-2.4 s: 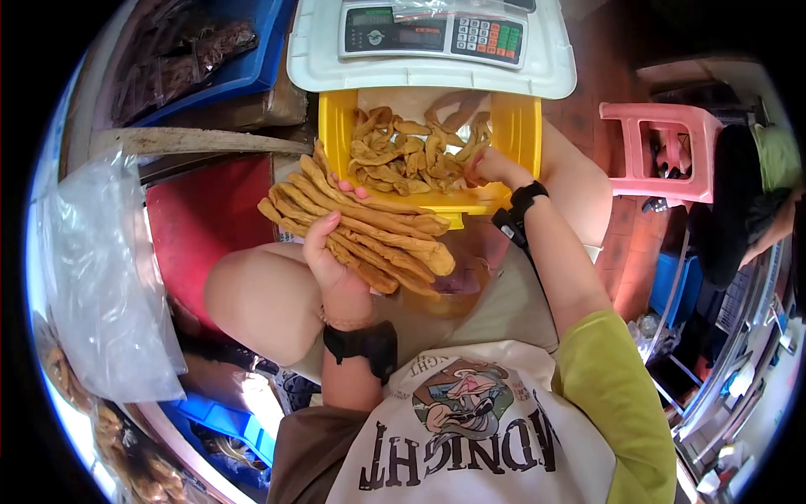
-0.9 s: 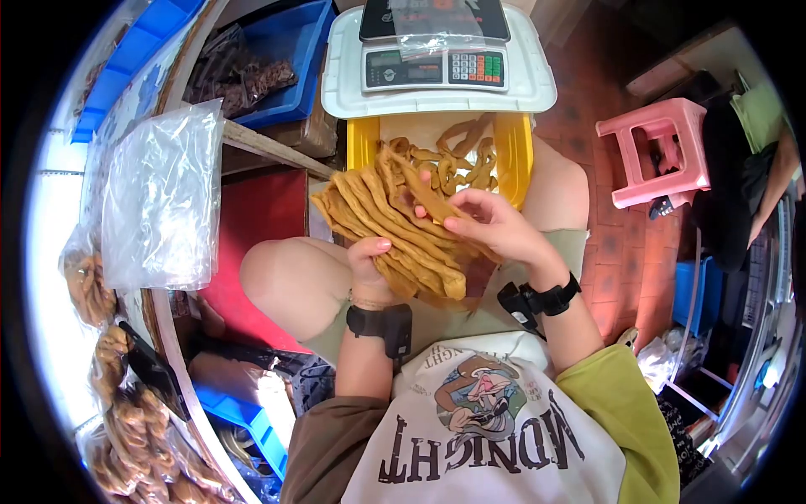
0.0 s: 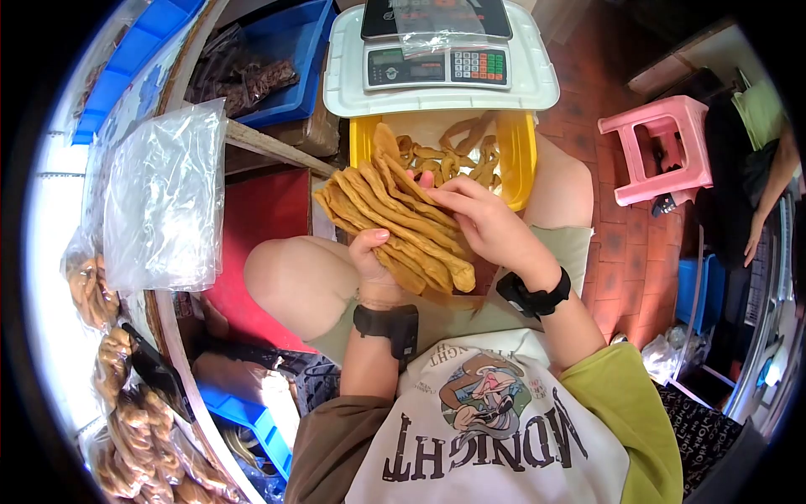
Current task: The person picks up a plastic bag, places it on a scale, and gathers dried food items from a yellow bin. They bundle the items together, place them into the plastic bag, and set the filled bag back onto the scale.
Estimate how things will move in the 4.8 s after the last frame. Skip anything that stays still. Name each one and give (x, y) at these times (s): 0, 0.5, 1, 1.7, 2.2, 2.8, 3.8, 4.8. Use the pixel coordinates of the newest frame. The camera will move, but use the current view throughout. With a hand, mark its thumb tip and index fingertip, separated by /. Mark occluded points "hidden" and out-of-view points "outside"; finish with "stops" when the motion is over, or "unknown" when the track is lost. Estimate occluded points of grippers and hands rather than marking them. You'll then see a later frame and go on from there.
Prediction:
bundle of dried yellow strips: (397, 224) (400, 226) (414, 227) (407, 220) (433, 192) (519, 156) (509, 150) (517, 213)
clear zip plastic bag: (437, 25) (437, 25) (437, 25) (437, 25) (437, 25) outside (440, 24) (431, 150)
left hand: (384, 229)/(404, 168) (382, 235)/(395, 172) (414, 243)/(420, 192) (406, 228)/(414, 185) (425, 171)/(426, 159) (443, 73)/(428, 44) (426, 58)/(415, 48) (416, 183)/(426, 174)
right hand: (460, 213)/(428, 189) (468, 233)/(443, 202) (438, 186)/(447, 168) (431, 193)/(436, 142) (431, 215)/(443, 148) (537, 139)/(503, 129) (530, 134)/(493, 127) (544, 184)/(506, 173)

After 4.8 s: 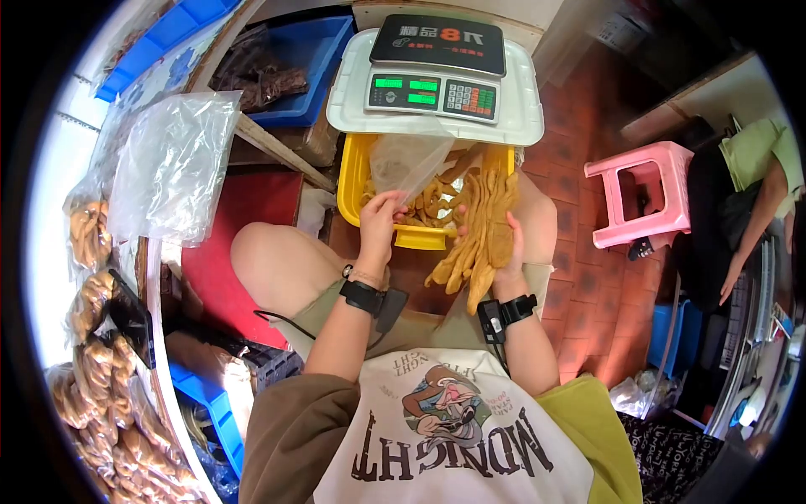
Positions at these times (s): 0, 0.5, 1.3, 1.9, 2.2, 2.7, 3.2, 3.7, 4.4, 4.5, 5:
bundle of dried yellow strips: (481, 233) (475, 229) (474, 224) (473, 228) (463, 231) (466, 236) (473, 226) (464, 173) (483, 195) (483, 196) (474, 196)
clear zip plastic bag: (408, 166) (411, 168) (428, 152) (422, 154) (435, 137) (460, 135) (465, 134) (456, 114) (494, 132) (491, 134) (468, 131)
left hand: (393, 196)/(404, 190) (394, 201)/(396, 190) (388, 196)/(392, 184) (406, 195)/(412, 160) (424, 188)/(434, 151) (438, 208)/(463, 174) (443, 241)/(464, 226) (486, 206)/(492, 191) (459, 226)/(450, 162) (462, 218)/(447, 164) (424, 207)/(425, 194)
right hand: (509, 209)/(476, 197) (498, 209)/(461, 198) (501, 207)/(463, 194) (506, 207)/(459, 191) (490, 211)/(449, 207) (489, 207)/(451, 202) (499, 205)/(473, 196) (483, 198)/(455, 187) (519, 180)/(473, 164) (521, 178)/(474, 162) (511, 170)/(464, 151)

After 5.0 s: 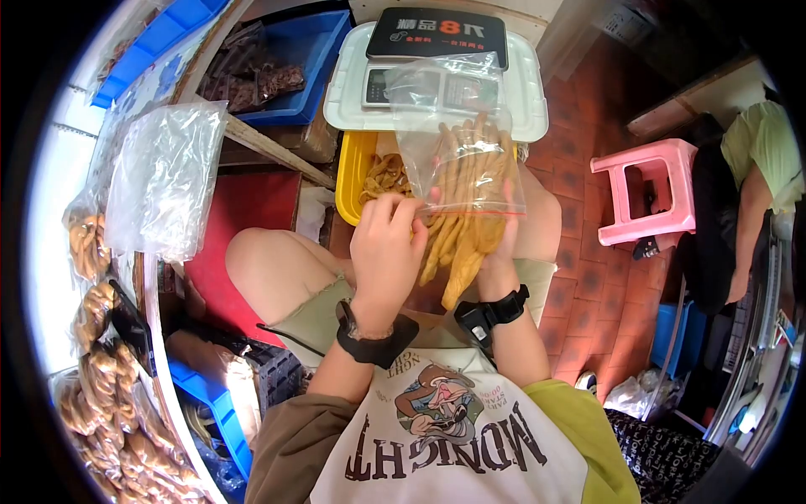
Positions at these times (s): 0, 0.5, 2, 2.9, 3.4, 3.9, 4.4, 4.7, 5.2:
bundle of dried yellow strips: (469, 202) (451, 204) (478, 195) (470, 178) (483, 183) (490, 191) (491, 196) (476, 212) (469, 214)
clear zip plastic bag: (456, 139) (429, 151) (480, 156) (460, 154) (505, 170) (496, 171) (481, 175) (455, 184) (473, 208)
left hand: (415, 214)/(416, 201) (418, 245)/(420, 220) (451, 205)/(435, 209) (507, 243)/(515, 214) (512, 272)/(527, 256) (467, 226)/(466, 187) (468, 227)/(461, 207) (455, 211)/(454, 208) (446, 200)/(446, 196)
right hand: (508, 174)/(458, 154) (480, 182)/(435, 172) (520, 166)/(468, 148) (514, 183)/(474, 158) (532, 182)/(491, 152) (535, 175)/(494, 144) (531, 177)/(485, 153) (506, 180)/(476, 168) (488, 194)/(460, 181)

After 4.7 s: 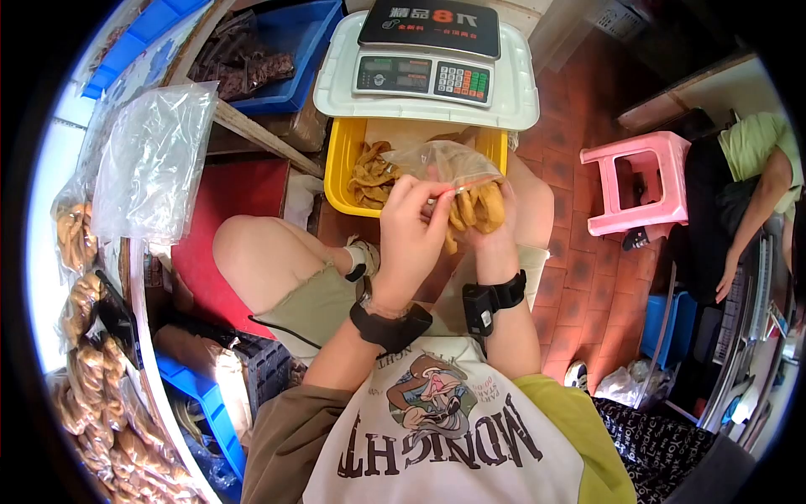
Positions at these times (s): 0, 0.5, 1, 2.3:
bundle of dried yellow strips: (469, 195) (460, 198) (459, 195) (445, 148)
clear zip plastic bag: (447, 166) (466, 191) (463, 191) (448, 137)
left hand: (449, 192)/(448, 188) (438, 181)/(439, 177) (432, 171)/(433, 166) (435, 176)/(437, 125)
right hand: (498, 164)/(468, 152) (479, 178)/(452, 166) (485, 179)/(458, 165) (476, 112)/(467, 112)

